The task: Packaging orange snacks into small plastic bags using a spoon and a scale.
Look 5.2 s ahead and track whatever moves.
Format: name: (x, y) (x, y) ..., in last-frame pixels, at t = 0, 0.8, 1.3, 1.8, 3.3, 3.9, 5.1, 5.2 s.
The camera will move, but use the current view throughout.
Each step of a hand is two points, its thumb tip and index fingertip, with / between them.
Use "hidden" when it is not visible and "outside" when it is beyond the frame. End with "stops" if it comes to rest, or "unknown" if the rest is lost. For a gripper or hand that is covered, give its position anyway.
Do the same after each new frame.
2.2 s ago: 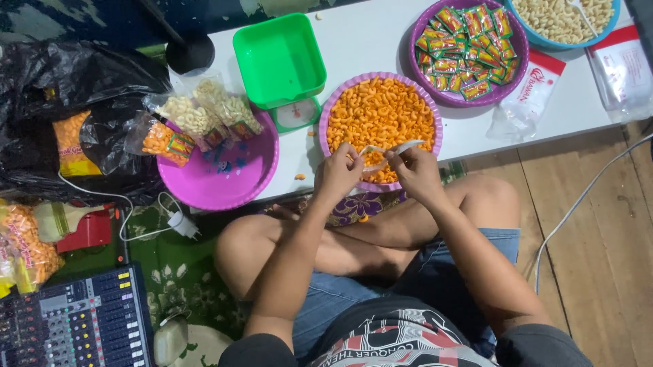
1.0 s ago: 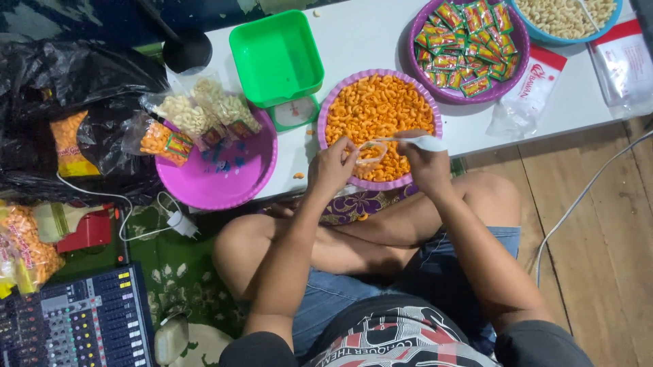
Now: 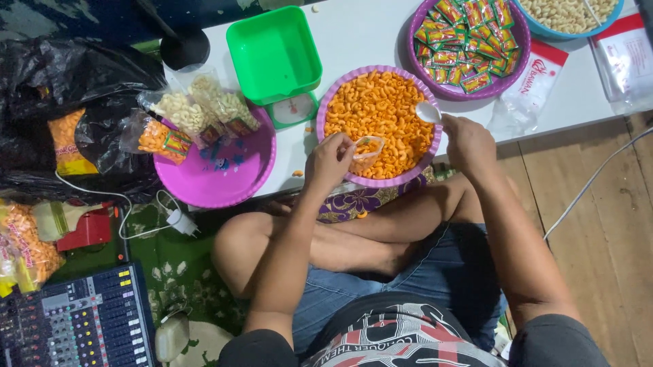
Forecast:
white plastic spoon: (433, 116) (414, 135) (414, 129) (418, 124) (401, 126) (370, 147) (396, 119) (414, 120)
right hand: (447, 126)/(442, 125) (434, 143)/(427, 137) (431, 139)/(423, 132) (433, 134)/(432, 126) (420, 130)/(408, 125) (398, 148)/(380, 140) (400, 137)/(402, 137) (394, 136)/(398, 140)

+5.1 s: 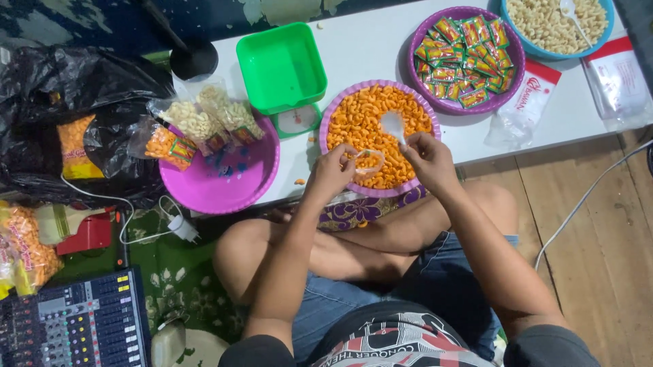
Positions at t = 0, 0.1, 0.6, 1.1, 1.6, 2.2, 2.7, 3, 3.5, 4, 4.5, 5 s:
white plastic spoon: (397, 131) (415, 132) (382, 157) (395, 156) (451, 118) (398, 115) (405, 132) (391, 139) (421, 156) (404, 157) (407, 153) (379, 156)
right hand: (401, 148)/(403, 148) (396, 147)/(399, 151) (374, 164)/(378, 165) (378, 161)/(378, 159) (442, 118)/(442, 119) (416, 114)/(408, 113) (432, 137)/(421, 132) (420, 138)/(404, 136) (446, 160)/(433, 153) (423, 159)/(417, 158) (425, 154)/(419, 153) (404, 158)/(392, 152)

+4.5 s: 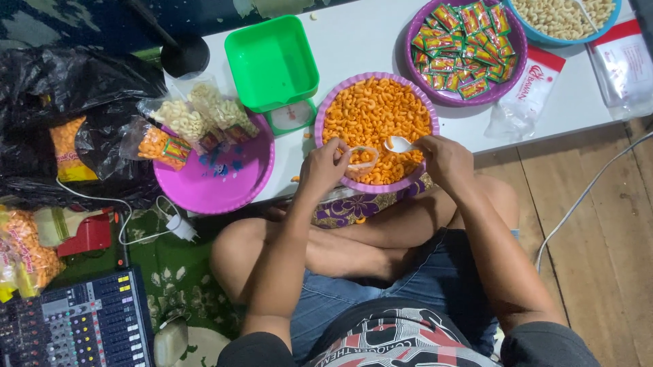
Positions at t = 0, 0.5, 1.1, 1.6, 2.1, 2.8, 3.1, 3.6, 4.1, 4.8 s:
small clear plastic bag of orange snacks: (361, 160) (360, 163) (359, 164) (360, 160) (361, 165) (361, 164) (360, 164) (359, 162) (359, 161) (344, 162)
white plastic spoon: (405, 146) (374, 151) (364, 160) (379, 138) (375, 141) stops
left hand: (346, 157)/(344, 155) (345, 156)/(345, 153) (345, 157)/(345, 153) (344, 156)/(342, 150) (346, 171)/(352, 166) (343, 165)/(342, 165) (346, 167)/(345, 165) (342, 159)/(338, 164) (343, 161)/(347, 158) (329, 162)/(324, 162)
right hand: (423, 147)/(417, 146) (401, 152)/(389, 146) (394, 167)/(376, 156) (392, 153)/(379, 143) (377, 166)/(378, 165) (383, 158)/(382, 161) (383, 166)/(379, 166) (379, 163)/(383, 165) (379, 167)/(380, 164) (360, 160)/(364, 155)

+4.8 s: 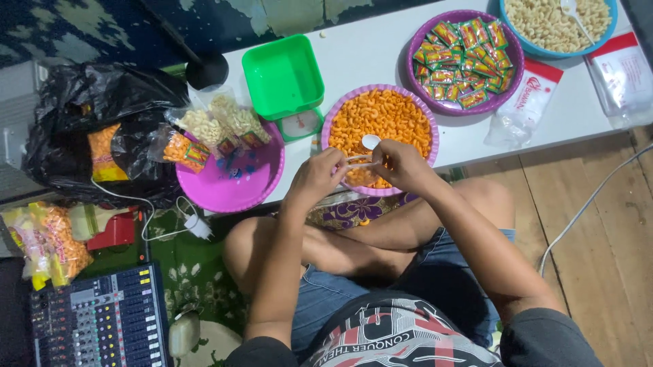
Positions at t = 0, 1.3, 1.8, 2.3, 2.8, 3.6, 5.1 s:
small clear plastic bag of orange snacks: (359, 170) (282, 85) stops
left hand: (345, 169)/(340, 169) (265, 98)/(263, 86) (248, 89)/(241, 111) (288, 140)/(283, 160) (304, 147)/(301, 153) (307, 143)/(302, 156) (251, 119)/(255, 121)
right hand: (374, 168)/(378, 163) (304, 93)/(297, 76) (331, 82)/(330, 79) (403, 140)/(413, 148) (415, 136)/(415, 135) (415, 135)/(421, 150) (374, 99)/(365, 95)

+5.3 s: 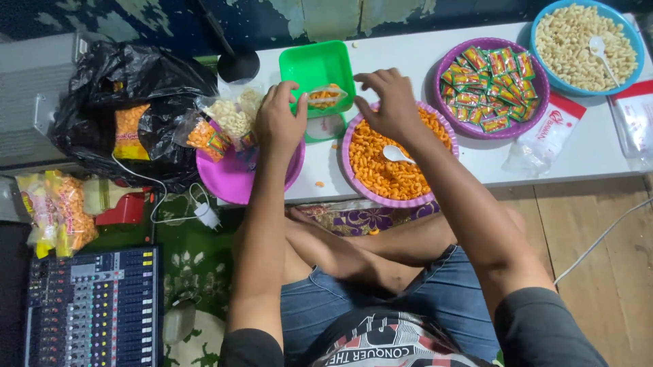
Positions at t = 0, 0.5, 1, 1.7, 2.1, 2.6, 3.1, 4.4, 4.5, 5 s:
small clear plastic bag of orange snacks: (324, 97) (324, 82) (380, 125) (393, 173) (392, 177) (390, 178) (394, 181) (397, 178) (398, 178) (392, 178)
white plastic spoon: (400, 156) (400, 156) (400, 156) (409, 156) (428, 139) (444, 123) (462, 147) (438, 164) (430, 164) (400, 164)
left hand: (305, 97)/(297, 90) (307, 66)/(303, 66) (361, 115)/(363, 112) (377, 169)/(377, 165) (377, 171)/(380, 165) (377, 171)/(380, 165) (381, 172)/(382, 168) (384, 174)/(385, 163) (384, 173)/(385, 163) (378, 169)/(379, 165)
right hand: (355, 97)/(353, 81) (340, 62)/(340, 60) (395, 111)/(393, 93) (422, 165)/(422, 157) (444, 158)/(444, 153) (456, 143)/(451, 129) (483, 167)/(475, 151) (459, 175)/(447, 166) (454, 175)/(442, 167) (418, 177)/(412, 171)

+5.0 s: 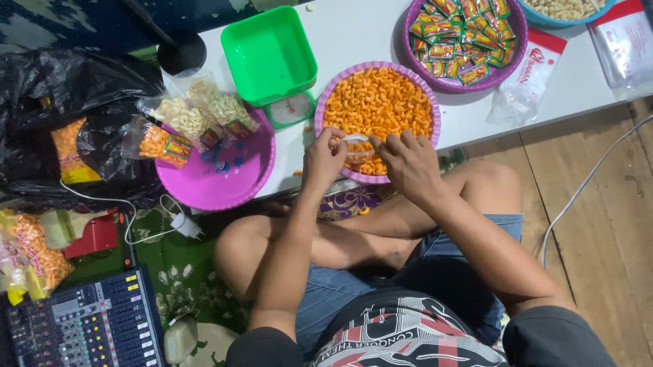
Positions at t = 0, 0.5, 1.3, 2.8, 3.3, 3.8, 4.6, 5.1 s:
white plastic spoon: (360, 140) (359, 143) (353, 146) (409, 122) (402, 129) (402, 125) (400, 118) (398, 133)
right hand: (384, 149)/(377, 143) (382, 151)/(381, 153) (374, 155)/(369, 153) (435, 128)/(421, 121) (427, 135)/(410, 127) (425, 129)/(411, 125) (425, 128)/(411, 120) (421, 133)/(405, 130)

